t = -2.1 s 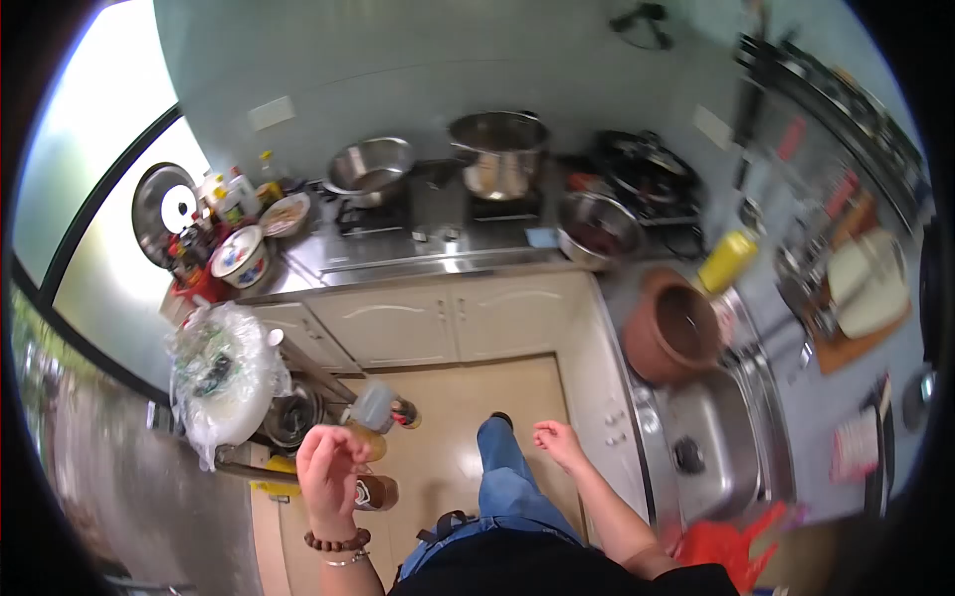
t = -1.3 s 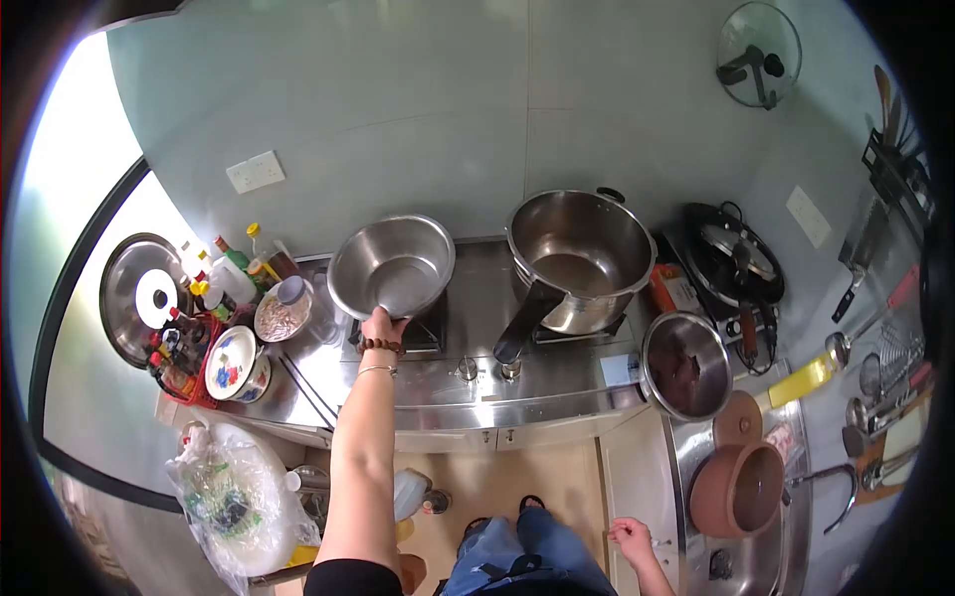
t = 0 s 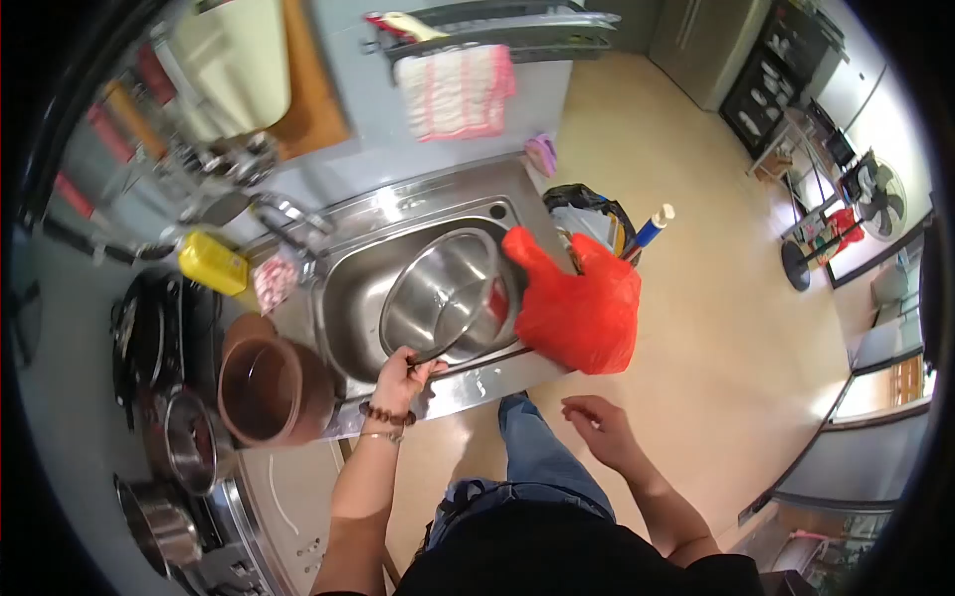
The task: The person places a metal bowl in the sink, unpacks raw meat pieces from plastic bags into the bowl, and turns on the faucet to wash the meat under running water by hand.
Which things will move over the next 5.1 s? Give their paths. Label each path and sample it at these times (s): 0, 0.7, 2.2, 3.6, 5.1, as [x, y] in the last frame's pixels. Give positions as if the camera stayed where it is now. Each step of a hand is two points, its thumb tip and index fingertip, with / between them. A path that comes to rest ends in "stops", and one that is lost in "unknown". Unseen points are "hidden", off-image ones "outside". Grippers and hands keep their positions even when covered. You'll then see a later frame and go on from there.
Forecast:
red plastic bag: [579, 310] [585, 290] [582, 313] [571, 307] [555, 349]
clear plastic bag of raw meat: hidden hidden [595, 314] [569, 307] [555, 363]
left hand: [414, 354]/[425, 358] [531, 295]/[540, 283] [574, 319]/[576, 309] [563, 327]/[559, 330] [539, 383]/[525, 360]
right hand: [570, 415]/[563, 405] [581, 305]/[579, 297] [607, 294]/[603, 288] [590, 341]/[574, 335] [558, 351]/[543, 342]

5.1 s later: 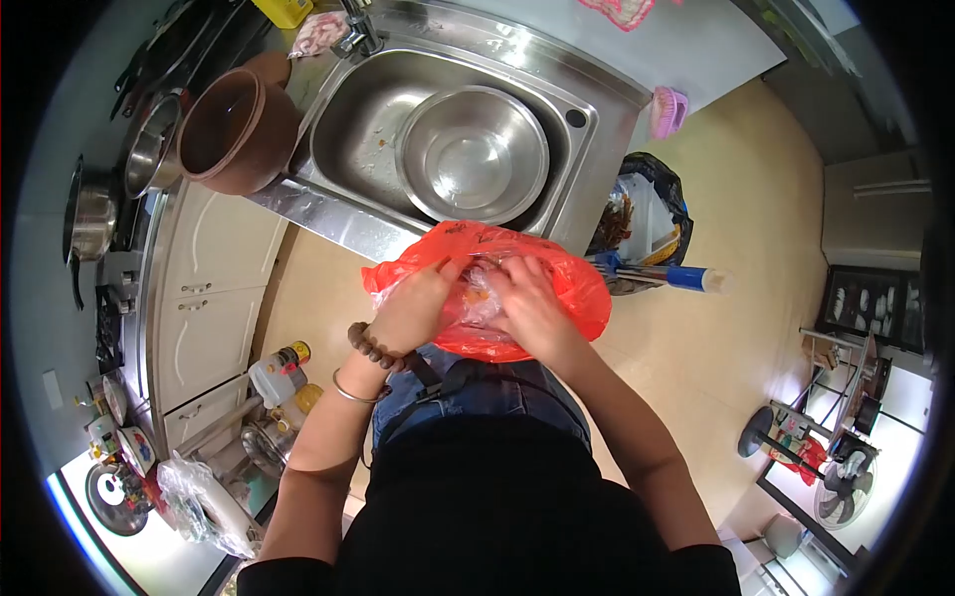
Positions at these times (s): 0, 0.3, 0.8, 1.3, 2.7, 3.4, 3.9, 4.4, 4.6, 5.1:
red plastic bag: [489, 289] [483, 285] [464, 308] [464, 290] [478, 278] stops
clear plastic bag of raw meat: [477, 301] [469, 293] [457, 323] [471, 298] [470, 284] [453, 281] stops
small clear bag of egg yolks: hidden [493, 288] [532, 228] [487, 151] [495, 166] stops
handful of raw meat pieces: hidden hidden hidden hidden hidden [450, 274] [453, 267] [482, 240] [476, 179] [444, 167]
left hand: [448, 304]/[455, 271] [442, 319]/[438, 252] [452, 270]/[478, 222] [433, 288]/[441, 274] [432, 271]/[432, 220] [422, 279]/[431, 252] [432, 273]/[427, 245] [429, 274]/[422, 228] [436, 276]/[441, 240] [433, 283]/[437, 250]
right hand: [491, 293]/[488, 271] [504, 286]/[501, 279] [585, 157]/[545, 152] [492, 128]/[489, 127] [480, 277]/[460, 232] [447, 285]/[434, 243] [448, 285]/[432, 254] [445, 264]/[434, 243] [414, 167]/[406, 158] [440, 148]/[441, 128]

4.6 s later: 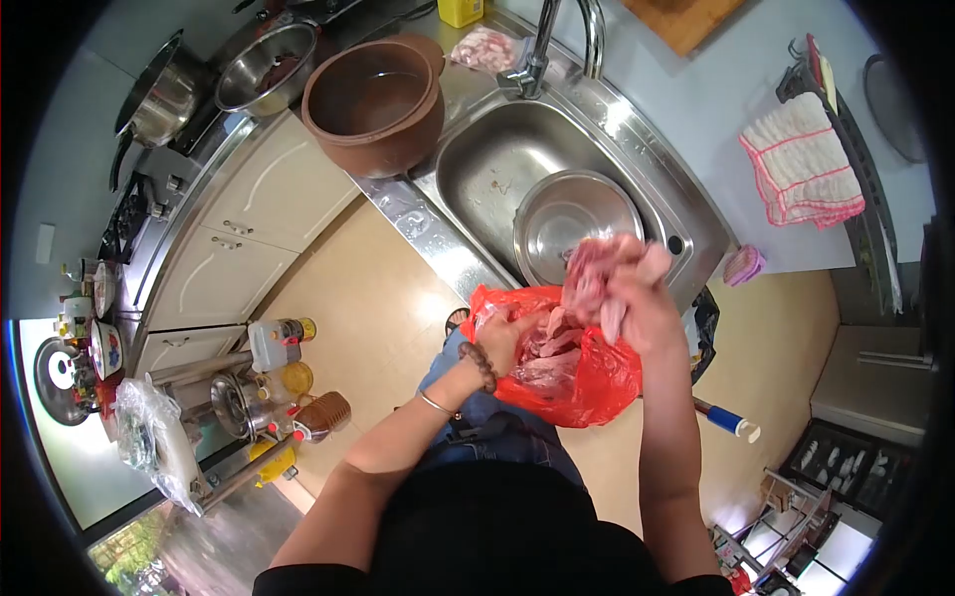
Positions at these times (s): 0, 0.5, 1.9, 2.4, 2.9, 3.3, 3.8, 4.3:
red plastic bag: [560, 358] [554, 355] [559, 359] [554, 356] [552, 361] [562, 371] [555, 379] [556, 380]
clear plastic bag of raw meat: [545, 358] [537, 353] [536, 349] [538, 353] [549, 359] [556, 373] stops
handful of raw meat pieces: [600, 279] [549, 237] stops
raw meat pieces: hidden hidden [582, 339] [586, 230] [579, 221] stops
left hand: [521, 343]/[541, 314] [516, 347]/[531, 319] [517, 361]/[525, 312] [523, 375]/[532, 330] [540, 431]/[556, 394] [518, 422]/[536, 420] [509, 440]/[527, 437] [504, 435]/[528, 432]
right hand: [607, 279]/[598, 263] [583, 238]/[587, 218] [589, 348]/[579, 332] [599, 231]/[599, 212] [588, 371]/[586, 361] [597, 379]/[593, 348] [562, 415]/[556, 386] [587, 418]/[590, 403]

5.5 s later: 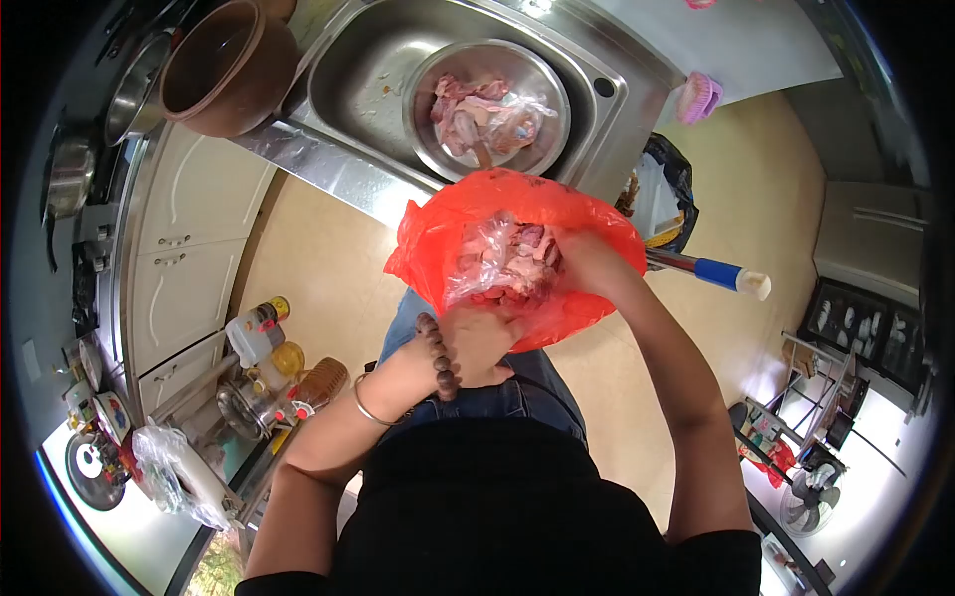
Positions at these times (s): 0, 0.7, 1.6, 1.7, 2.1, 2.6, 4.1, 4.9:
red plastic bag: [515, 255] [500, 263] [454, 261] [451, 267] [454, 269] [461, 262] [461, 266] [464, 258]
clear plastic bag of raw meat: [504, 262] [484, 264] [437, 260] [438, 262] [449, 259] [446, 257] [462, 255] [468, 256]
raw meat piece with dangling strip: hidden hidden hidden hidden hidden hidden [546, 234] [608, 185]
left hand: [500, 362]/[513, 328] [474, 354]/[482, 348] [392, 352]/[411, 346] [391, 355]/[406, 352] [398, 358]/[412, 355] [398, 352]/[411, 350] [411, 365]/[448, 357] [411, 359]/[438, 345]
right hand: [557, 277]/[546, 232] [525, 279]/[497, 239] [485, 259]/[472, 240] [489, 248]/[482, 234] [468, 288]/[464, 265] [481, 266]/[476, 248] [540, 234]/[533, 217] [652, 157]/[616, 141]

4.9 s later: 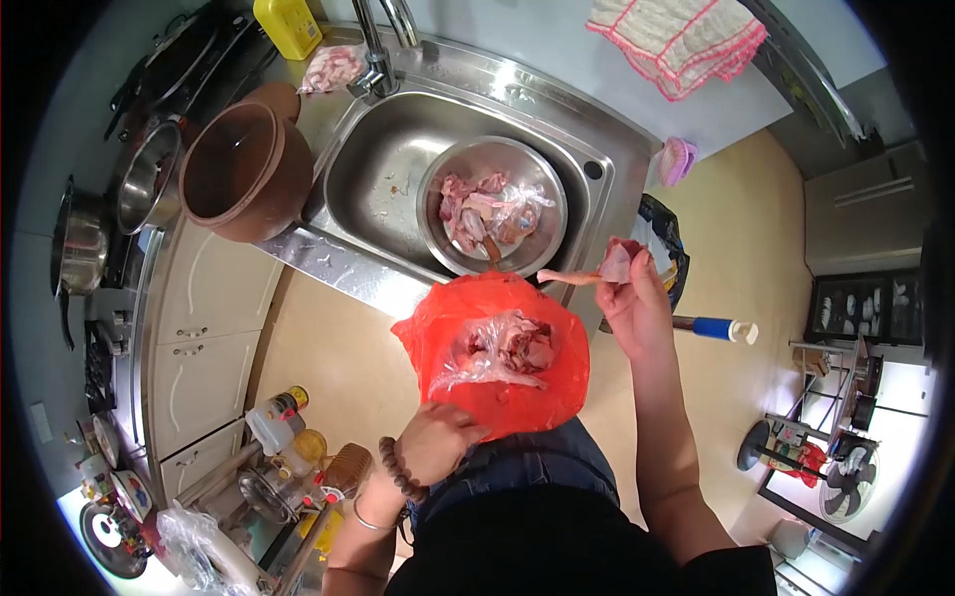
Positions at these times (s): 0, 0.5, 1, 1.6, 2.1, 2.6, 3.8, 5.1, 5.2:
clear plastic bag of raw meat: [500, 352] [499, 353] [490, 344] [486, 355] [481, 360] [480, 362] [493, 344] stops
raw meat piece with dangling strip: [609, 267] [537, 222] [454, 232] [454, 232] [454, 232] [454, 232] [454, 232] hidden hidden
left hand: [462, 445]/[483, 430] [463, 440]/[483, 426] [468, 428]/[482, 415] [455, 432]/[471, 422] [468, 429]/[485, 413] [476, 423]/[487, 405] [478, 418]/[487, 404] [469, 425]/[485, 413] [472, 427]/[487, 415]
right hand: [648, 251]/[616, 241] [550, 201]/[541, 199] [512, 369]/[503, 361] [536, 372]/[524, 318] [509, 344]/[487, 316] [506, 359]/[497, 332] [533, 355]/[550, 359] [526, 350]/[513, 337] [537, 372]/[525, 343]

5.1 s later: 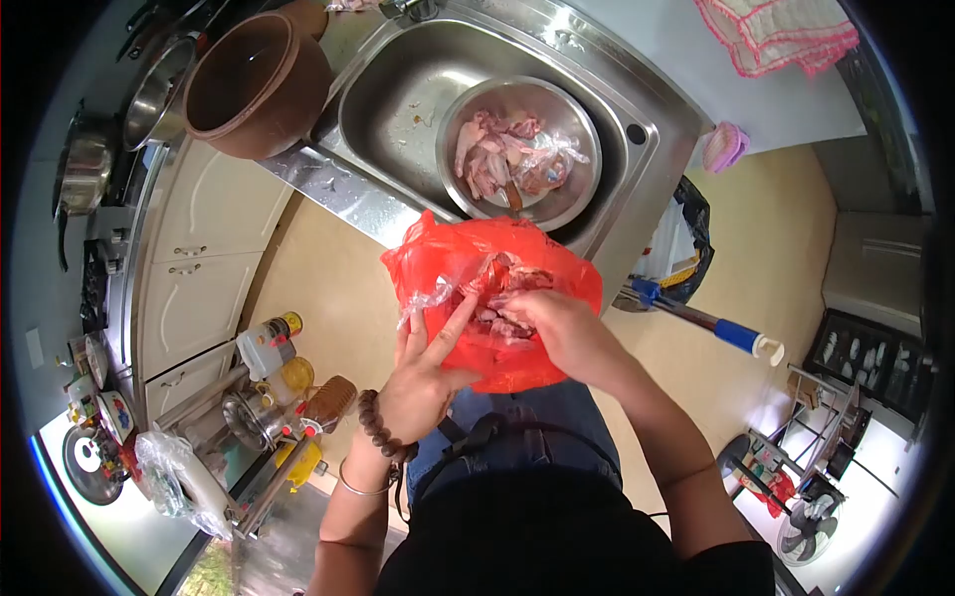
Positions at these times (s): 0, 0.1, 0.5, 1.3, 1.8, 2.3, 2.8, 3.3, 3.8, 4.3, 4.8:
red plastic bag: [492, 299] [498, 304] [513, 318] [509, 316] [513, 310] [551, 361] [551, 382] [588, 401] [582, 375] stops
clear plastic bag of raw meat: [492, 297] [498, 300] [508, 314] [507, 309] [504, 322] [537, 357] [533, 353] [568, 370] [564, 345] [556, 356] [591, 344]
left hand: [454, 388]/[474, 377] [456, 390]/[475, 379] [454, 409]/[475, 398] [473, 365]/[496, 351] [423, 307]/[422, 282] [476, 363]/[482, 351] [518, 405]/[555, 335] [567, 362]/[571, 264] [569, 360]/[581, 340] [495, 382]/[502, 367] [595, 361]/[610, 307]
right hand: [532, 315]/[520, 298] [539, 340]/[532, 306] [564, 372]/[592, 290] [582, 346]/[588, 303] [599, 360]/[594, 352] [677, 453]/[690, 464] [626, 485]/[638, 487] [687, 466]/[703, 477] [562, 363]/[579, 318] [607, 381]/[598, 361] [595, 322]/[567, 318]

